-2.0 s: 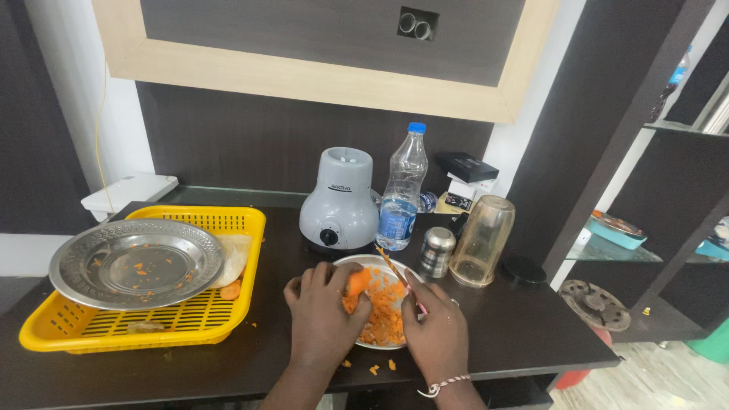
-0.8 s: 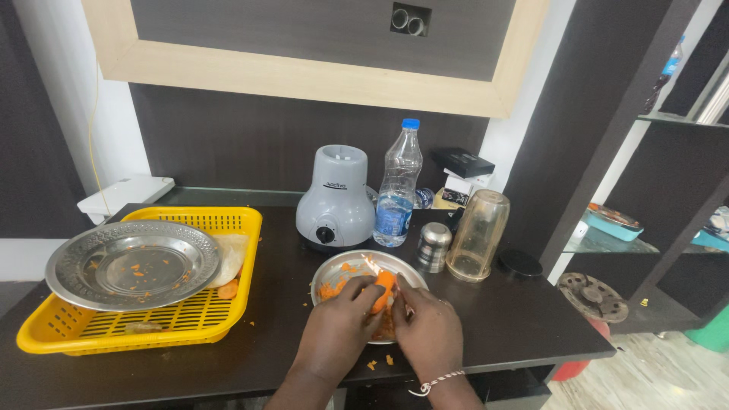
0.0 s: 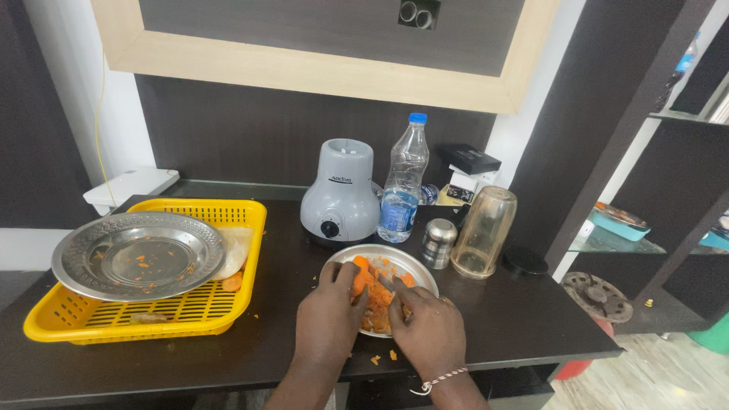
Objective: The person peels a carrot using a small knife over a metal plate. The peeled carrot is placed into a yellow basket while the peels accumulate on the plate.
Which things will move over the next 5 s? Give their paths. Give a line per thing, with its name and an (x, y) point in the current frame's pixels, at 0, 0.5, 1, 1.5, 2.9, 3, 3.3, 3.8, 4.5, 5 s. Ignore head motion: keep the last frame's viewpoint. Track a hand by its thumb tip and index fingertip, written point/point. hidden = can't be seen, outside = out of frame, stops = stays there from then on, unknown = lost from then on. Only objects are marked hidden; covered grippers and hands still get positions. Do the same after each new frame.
orange carrot: (359, 285) (371, 283) (368, 283) (372, 284) (380, 293) (385, 303) (379, 296) (375, 293) (350, 272) (378, 279)
small knife: (390, 286) (391, 281) (389, 280) (392, 281) (391, 281) (385, 275) (386, 281) (385, 282) (382, 277) (382, 270)
left hand: (362, 298)/(350, 270) (372, 304)/(368, 278) (371, 301)/(364, 276) (376, 306)/(369, 278) (377, 313)/(380, 280) (381, 320)/(388, 288) (374, 313)/(378, 282) (373, 309)/(376, 278) (358, 284)/(350, 255) (374, 311)/(380, 281)
right hand: (396, 305)/(398, 297) (397, 297)/(395, 276) (396, 298)/(395, 278) (397, 300)/(396, 275) (397, 297)/(393, 286) stops

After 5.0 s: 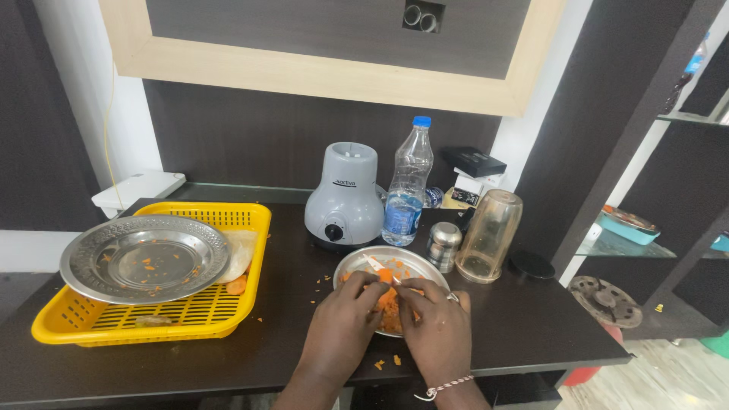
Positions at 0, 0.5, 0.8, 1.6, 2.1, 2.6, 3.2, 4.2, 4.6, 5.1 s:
orange carrot: (383, 285) (331, 262) (370, 274) (371, 277) (367, 275) (372, 280) (368, 276) (362, 278) stops
small knife: (386, 276) (395, 285) (395, 265) (394, 263) (390, 266) (389, 266) (391, 262) (388, 274) stops
left hand: (379, 317)/(384, 286) (340, 270)/(317, 266) (369, 278)/(361, 258) (376, 285)/(366, 287) (368, 276)/(359, 284) (365, 276)/(358, 283) (366, 284)/(374, 264) (366, 278)/(370, 288) stops
right hand: (402, 304)/(396, 288) (400, 304)/(395, 284) (412, 296)/(408, 260) (408, 291)/(403, 259) (409, 287)/(399, 251) (409, 289)/(394, 256) (410, 284)/(399, 251) (405, 291)/(392, 261) stops

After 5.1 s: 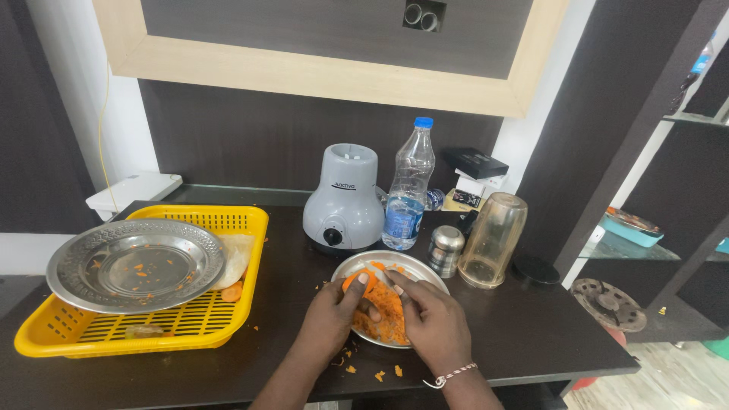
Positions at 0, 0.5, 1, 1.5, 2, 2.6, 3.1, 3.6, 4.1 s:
orange carrot: (359, 282) (356, 283) (371, 290) (368, 284) (371, 285) (368, 283) (370, 281) (370, 281) (365, 285)
left hand: (363, 278)/(368, 290) (363, 279)/(367, 289) (383, 296)/(373, 297) (375, 292)/(372, 312) (380, 293)/(374, 313) (373, 290)/(380, 304) (374, 287)/(380, 307) stops

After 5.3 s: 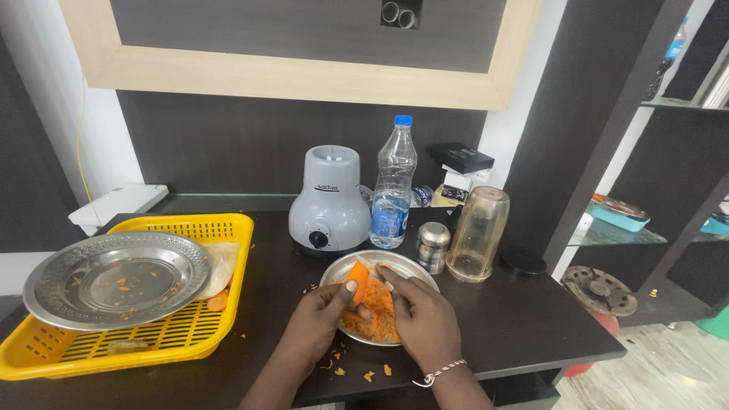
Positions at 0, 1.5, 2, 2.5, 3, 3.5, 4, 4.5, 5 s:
small knife: (378, 276) (365, 286) (378, 280) (371, 287) (380, 276) (368, 283) (363, 285) (380, 275) (376, 277)
left hand: (354, 283)/(367, 300) (341, 279)/(357, 296) (361, 302)/(363, 305) (351, 295)/(353, 296) (348, 289)/(359, 297) (343, 289)/(348, 296) (342, 283)/(350, 288) (351, 299)/(359, 293) (348, 303)/(354, 298)
right hand: (397, 296)/(381, 265) (388, 305)/(365, 276) (396, 301)/(376, 264) (389, 304)/(370, 276) (397, 296)/(381, 261) (388, 301)/(369, 272) (388, 306)/(367, 275) (397, 293)/(382, 261) (394, 299)/(377, 262)

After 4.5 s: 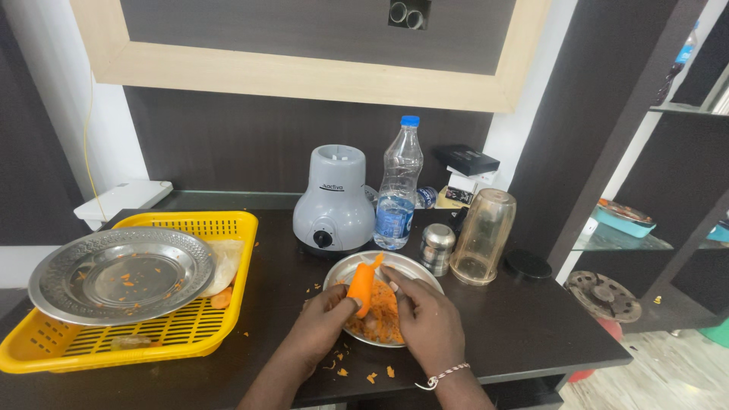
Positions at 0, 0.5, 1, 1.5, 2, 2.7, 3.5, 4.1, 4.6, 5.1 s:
left hand: (354, 300)/(362, 295) (351, 304)/(357, 299) (341, 296)/(359, 289) (353, 301)/(355, 293) (352, 299)/(348, 285) (349, 295)/(350, 285) (353, 288)/(358, 285) (344, 288)/(352, 294) (349, 296)/(352, 291) (367, 295)/(364, 307)
right hand: (400, 295)/(386, 263) (398, 301)/(381, 264) (396, 299)/(381, 263) (385, 297)/(377, 267) (384, 298)/(378, 267) (382, 297)/(377, 268) (385, 297)/(379, 267) (381, 300)/(376, 274) (385, 298)/(377, 268) (381, 299)/(372, 271)

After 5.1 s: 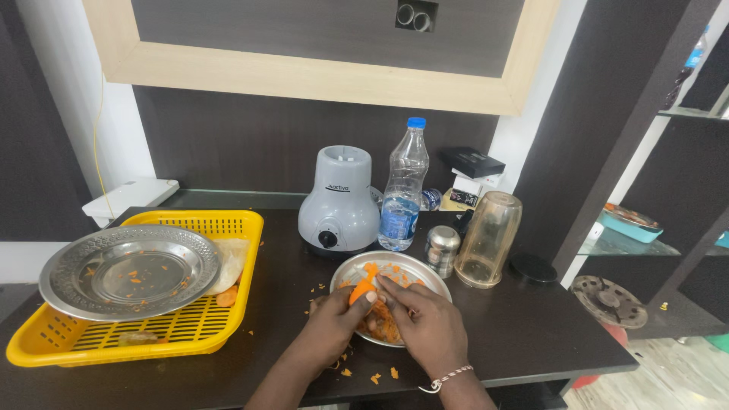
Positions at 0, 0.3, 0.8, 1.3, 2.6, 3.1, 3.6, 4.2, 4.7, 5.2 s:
left hand: (372, 295)/(368, 307) (369, 290)/(365, 300) (368, 293)/(362, 294) (358, 286)/(348, 285) (349, 284)/(357, 295) (351, 282)/(353, 290) (349, 281)/(355, 287) (367, 292)/(363, 307) (365, 289)/(366, 302) (368, 293)/(369, 308)

